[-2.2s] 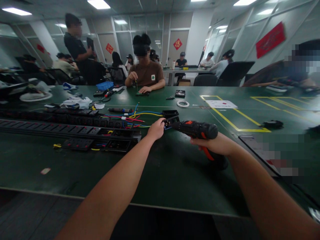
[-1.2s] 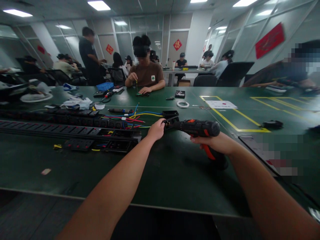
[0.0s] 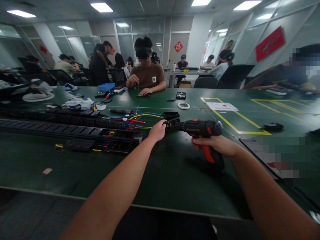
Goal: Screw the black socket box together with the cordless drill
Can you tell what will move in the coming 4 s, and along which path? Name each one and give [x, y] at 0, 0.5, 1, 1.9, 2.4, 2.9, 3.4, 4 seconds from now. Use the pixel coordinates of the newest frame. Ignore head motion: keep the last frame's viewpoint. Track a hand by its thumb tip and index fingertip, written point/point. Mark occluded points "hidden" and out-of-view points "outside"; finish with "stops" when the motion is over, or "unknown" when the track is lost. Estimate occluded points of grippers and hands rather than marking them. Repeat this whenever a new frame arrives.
right hand: [194, 142]/[194, 143] [193, 141]/[196, 144] [193, 141]/[197, 145] [192, 141]/[192, 140] [194, 134]/[197, 117] [205, 126]/[208, 117] [204, 126]/[208, 119] [201, 129]/[207, 112]

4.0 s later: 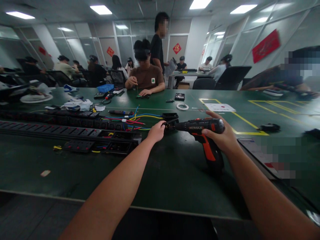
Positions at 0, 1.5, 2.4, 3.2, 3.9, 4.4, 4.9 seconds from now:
right hand: [199, 130]/[205, 113] [194, 133]/[193, 131] [194, 133]/[193, 126] [194, 133]/[192, 128] [193, 133]/[190, 135] [193, 133]/[192, 138] [193, 134]/[193, 140]

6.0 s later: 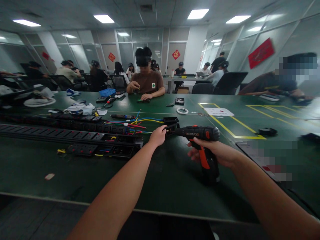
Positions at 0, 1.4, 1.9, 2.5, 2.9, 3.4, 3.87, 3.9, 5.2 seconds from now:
black and orange cordless drill: [202, 141] [198, 153] [198, 152] [198, 152] [198, 152] [199, 153] [198, 153] [198, 153] [202, 174]
black socket box: [171, 129] [172, 129] [172, 129] [172, 128] [172, 128] [172, 128] [172, 128] [172, 128] [174, 135]
right hand: [192, 140]/[189, 145] [192, 147]/[190, 149] [193, 148]/[190, 148] [193, 148]/[192, 149] [192, 148]/[191, 149] [192, 149]/[191, 150] [192, 149]/[191, 150] [192, 149]/[191, 150] [194, 168]/[189, 166]

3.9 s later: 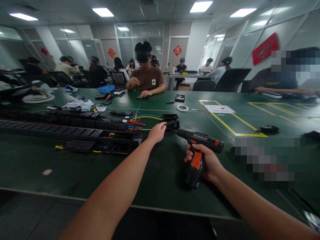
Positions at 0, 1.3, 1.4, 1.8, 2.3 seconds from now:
black and orange cordless drill: [198, 150] [201, 171] [202, 173] [201, 171] [202, 170]
black socket box: [171, 125] [173, 133] stops
left hand: [165, 126]/[166, 123] [165, 133]/[167, 130] stops
right hand: [191, 146]/[190, 147] [192, 165]/[188, 163] [192, 167]/[187, 165] [193, 164]/[189, 163] [194, 162]/[189, 162]

